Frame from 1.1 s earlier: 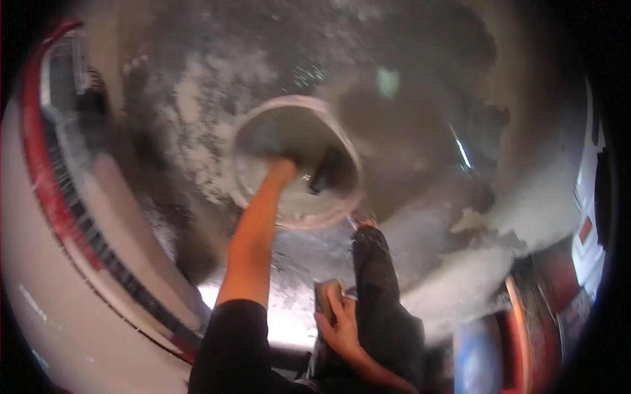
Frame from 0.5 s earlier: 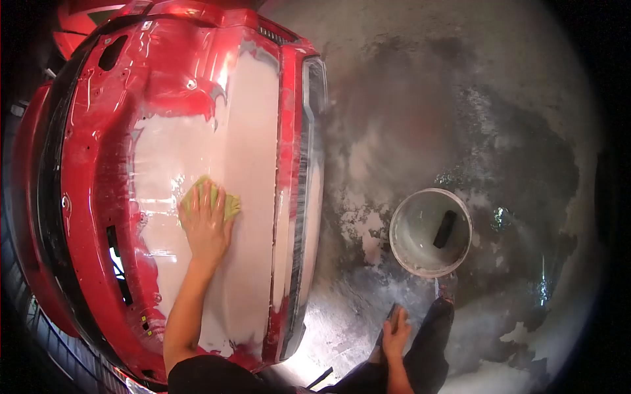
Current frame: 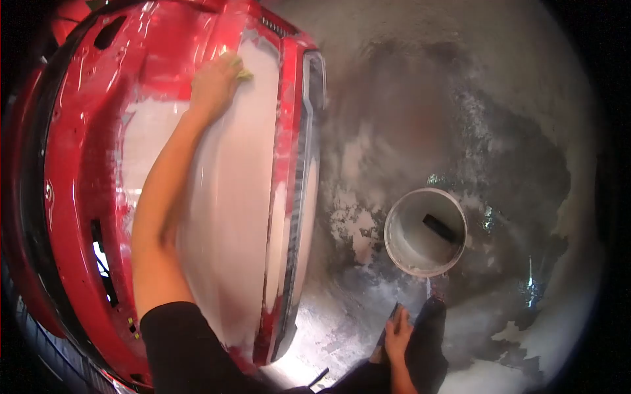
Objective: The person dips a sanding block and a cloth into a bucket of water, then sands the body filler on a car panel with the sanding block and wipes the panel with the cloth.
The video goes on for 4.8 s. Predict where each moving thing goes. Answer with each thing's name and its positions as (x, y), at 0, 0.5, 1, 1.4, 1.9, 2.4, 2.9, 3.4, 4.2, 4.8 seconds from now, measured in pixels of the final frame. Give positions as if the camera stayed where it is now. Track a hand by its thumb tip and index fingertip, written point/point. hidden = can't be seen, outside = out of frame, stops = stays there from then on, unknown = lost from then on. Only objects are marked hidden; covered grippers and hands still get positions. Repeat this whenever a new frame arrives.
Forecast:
yellow cloth: (229, 71) (209, 265) (223, 340) (241, 350) (252, 351) (254, 347) (255, 347) (256, 349) (261, 352) (262, 347)
sanding block with tan sandpaper: (393, 325) (385, 317) (369, 298) (363, 323) (389, 321) (410, 313) (400, 311) (400, 314) (405, 318) (393, 327)
left hand: (236, 79)/(240, 64) (220, 275)/(225, 265) (233, 344)/(232, 338) (250, 352)/(250, 348) (263, 353)/(258, 349) (265, 355)/(260, 348) (265, 355)/(260, 348) (267, 357)/(265, 351) (273, 353)/(270, 352) (275, 349)/(271, 347)
right hand: (387, 324)/(405, 309) (380, 317)/(395, 295) (364, 297)/(362, 280) (356, 321)/(349, 312) (383, 319)/(392, 315) (402, 307)/(414, 303) (392, 306)/(402, 301) (392, 308)/(398, 301) (390, 306)/(396, 295) (383, 322)/(388, 309)

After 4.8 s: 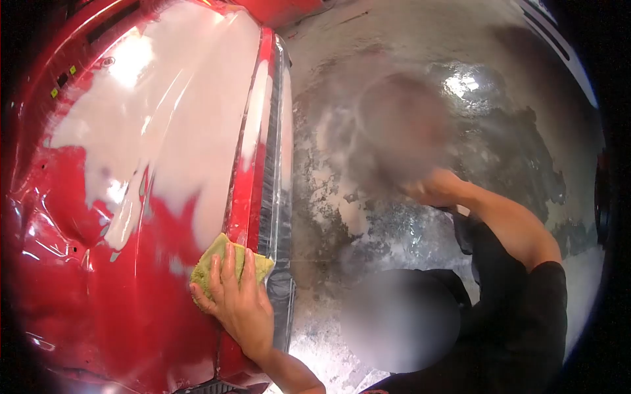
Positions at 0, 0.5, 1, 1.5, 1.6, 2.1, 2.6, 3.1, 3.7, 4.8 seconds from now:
yellow cloth: (229, 269) (226, 270) (225, 271) (225, 272) (225, 273) (227, 270) (231, 245) (162, 171) hidden hidden
sanding block with tan sandpaper: (439, 202) (423, 199) (416, 208) (410, 210) (412, 208) (421, 143) (420, 146) (370, 89) (198, 49) (236, 13)
left hand: (258, 285)/(248, 253) (258, 280)/(247, 255) (251, 275)/(243, 256) (250, 278)/(244, 261) (252, 279)/(245, 262) (255, 278)/(247, 258) (247, 240)/(244, 236) (171, 181)/(175, 159) unknown
right hand: (422, 204)/(416, 177) (419, 213)/(410, 189) (413, 222)/(403, 197) (409, 223)/(397, 200) (409, 221)/(394, 197) (406, 145)/(399, 124) (417, 153)/(417, 152) (346, 88)/(344, 74) (186, 59)/(196, 39) (229, 12)/(233, 6)

